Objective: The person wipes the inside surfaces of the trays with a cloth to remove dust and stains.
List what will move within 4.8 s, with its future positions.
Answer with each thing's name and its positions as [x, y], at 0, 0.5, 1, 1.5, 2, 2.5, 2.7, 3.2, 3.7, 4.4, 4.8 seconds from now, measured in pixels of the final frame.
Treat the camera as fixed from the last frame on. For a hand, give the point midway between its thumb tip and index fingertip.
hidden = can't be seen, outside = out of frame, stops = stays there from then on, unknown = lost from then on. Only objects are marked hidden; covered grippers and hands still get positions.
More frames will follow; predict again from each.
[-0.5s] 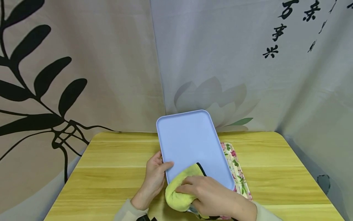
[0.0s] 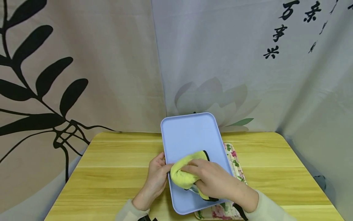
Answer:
yellow cleaning cloth: [188, 171] [187, 157] [178, 142] [177, 136] [181, 131] [188, 135] [188, 139] [190, 151] [191, 165] [196, 186] [197, 171]
right hand: [187, 174] [185, 158] [175, 144] [176, 136] [181, 131] [186, 136] [187, 140] [187, 153] [190, 170] [196, 191] [195, 173]

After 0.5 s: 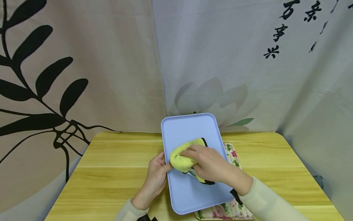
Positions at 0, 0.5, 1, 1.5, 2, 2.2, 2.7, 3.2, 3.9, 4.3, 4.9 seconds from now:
yellow cleaning cloth: [187, 157] [178, 142] [177, 135] [181, 131] [188, 135] [188, 139] [190, 151] [191, 165] [196, 186] [197, 171] [197, 146]
right hand: [185, 158] [175, 144] [176, 136] [181, 131] [186, 136] [187, 140] [188, 153] [191, 170] [196, 191] [195, 173] [194, 146]

